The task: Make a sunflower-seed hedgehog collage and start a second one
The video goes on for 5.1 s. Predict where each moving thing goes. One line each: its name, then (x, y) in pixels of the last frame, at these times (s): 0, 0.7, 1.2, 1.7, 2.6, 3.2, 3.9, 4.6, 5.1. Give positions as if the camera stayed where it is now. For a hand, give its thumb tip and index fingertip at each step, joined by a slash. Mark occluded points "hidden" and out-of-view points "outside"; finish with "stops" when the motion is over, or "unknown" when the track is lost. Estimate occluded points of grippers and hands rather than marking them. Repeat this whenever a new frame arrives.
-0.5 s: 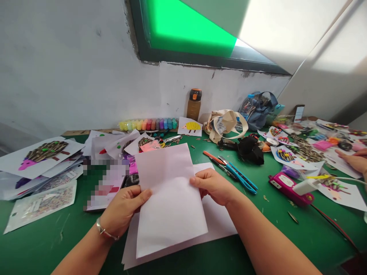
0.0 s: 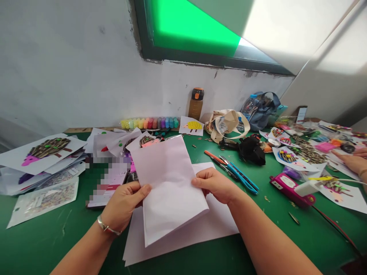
white paper sheet: (168, 187) (160, 178) (171, 185) (173, 189) (178, 207) (184, 196) (180, 197) (175, 199) (174, 198)
blue utility knife: (241, 176) (241, 176) (241, 176) (241, 176) (241, 176) (241, 176) (241, 176) (240, 162) (220, 175)
left hand: (154, 186)/(151, 192) (148, 180)/(142, 189) (155, 185)/(152, 194) (159, 191)/(157, 194) (164, 207)/(157, 211) (154, 186)/(152, 186) (183, 221)/(188, 197) (195, 212)/(198, 189) (198, 214)/(199, 191)
right hand: (191, 182)/(198, 191) (194, 194)/(197, 201) (188, 187)/(192, 196) (188, 181)/(188, 190) (193, 168)/(193, 173) (205, 161)/(206, 167) (211, 166)/(210, 171) (241, 167)/(234, 158) (230, 178)/(217, 173)

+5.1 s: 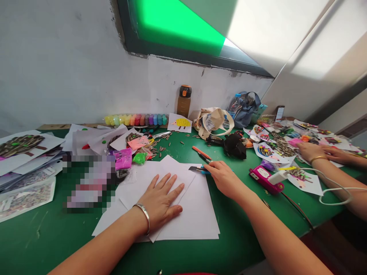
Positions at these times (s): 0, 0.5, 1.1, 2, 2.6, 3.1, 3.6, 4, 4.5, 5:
blue utility knife: (204, 170) (205, 171) (206, 175) (207, 183) (207, 188) (204, 192) (201, 191) (198, 194) (197, 199) (192, 205)
right hand: (213, 172)/(202, 168) (213, 172)/(202, 168) (215, 174)/(203, 172) (214, 183)/(203, 180) (214, 187)/(202, 184) (215, 193)/(202, 189) (211, 192)/(198, 188) (211, 195)/(196, 191) (209, 200)/(192, 196) (205, 207)/(187, 201)

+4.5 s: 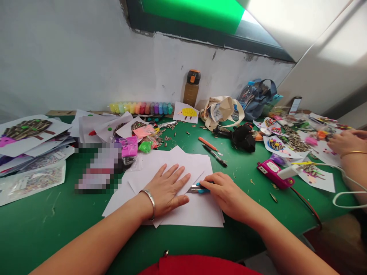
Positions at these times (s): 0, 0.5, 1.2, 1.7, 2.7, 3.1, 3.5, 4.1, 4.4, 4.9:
white paper sheet: (166, 182) (167, 181) hidden hidden (166, 182) (167, 182) (167, 182) (173, 182) stops
blue utility knife: (202, 189) (197, 193) (191, 207) (177, 218) (230, 155) (223, 152) (229, 158) stops
right hand: (215, 190)/(198, 185) (210, 197)/(192, 190) (203, 208)/(185, 202) (195, 220)/(176, 210) (231, 160)/(225, 151) (227, 154)/(223, 150) (189, 153)/(187, 148) (188, 152)/(184, 154) (196, 154)/(192, 148) (205, 161)/(201, 155)

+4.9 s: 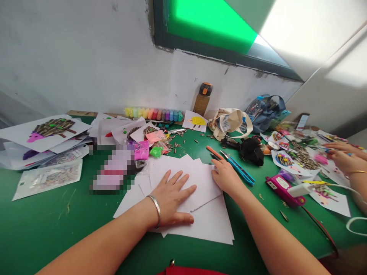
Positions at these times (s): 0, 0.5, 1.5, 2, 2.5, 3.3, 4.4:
bunch of sunflower seeds: (175, 147) (175, 147) (175, 147) (175, 147) (167, 152) (171, 151) (176, 145)
left hand: (193, 224)/(196, 187) (196, 221)/(196, 186) (188, 227)/(196, 198) (190, 230)/(199, 194) (191, 227)/(196, 194) (190, 224)/(197, 192) (184, 215)/(196, 192)
right hand: (215, 171)/(210, 163) (207, 160)/(203, 162) (196, 157)/(190, 155) (158, 149)/(153, 143) (166, 146)/(161, 143) (166, 139)/(167, 141) unknown

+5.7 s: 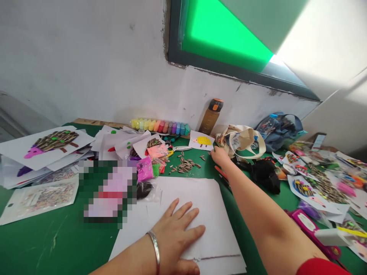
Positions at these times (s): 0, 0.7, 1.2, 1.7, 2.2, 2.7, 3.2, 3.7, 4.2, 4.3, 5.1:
bunch of sunflower seeds: (185, 165) (182, 167) (182, 168) (182, 168) (190, 165) (193, 166) (187, 168) (188, 167) (188, 168) (188, 168) (191, 172)
right hand: (212, 151)/(209, 150) (185, 160)/(186, 165) (187, 161)/(177, 160) (187, 160)/(182, 157) (169, 161)/(168, 159) (174, 167)/(173, 167) (190, 159)/(185, 158) (209, 157)/(210, 153) (202, 165)/(195, 162) (200, 165)/(192, 164) (204, 172)/(200, 165)

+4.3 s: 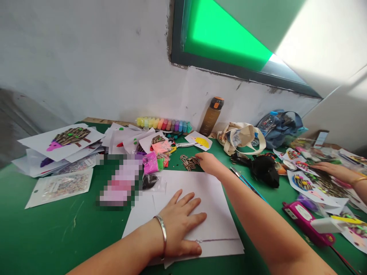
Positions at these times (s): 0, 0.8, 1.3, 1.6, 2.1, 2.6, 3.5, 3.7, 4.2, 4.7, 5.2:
white paper sheet: (194, 207) (194, 207) (194, 207) (198, 210) (202, 209) (192, 193) (194, 168) (194, 167) (190, 169) (187, 171) (188, 173)
left hand: (203, 258)/(209, 217) (204, 257)/(208, 217) (205, 255)/(210, 219) (203, 247)/(205, 226) (196, 214)/(199, 218) (171, 182)/(175, 181) (177, 187)/(172, 195) (175, 180)/(170, 189) (174, 175)/(162, 157) (177, 177)/(174, 169) (177, 178)/(174, 173)
right hand: (202, 160)/(194, 158) (205, 165)/(201, 159) (208, 206)/(200, 195) (207, 198)/(201, 186) (215, 189)/(210, 183) (211, 186)/(205, 183) (213, 174)/(211, 179) (212, 175)/(207, 178) (207, 181)/(209, 166) (209, 178)/(204, 181) (208, 180)/(203, 178)

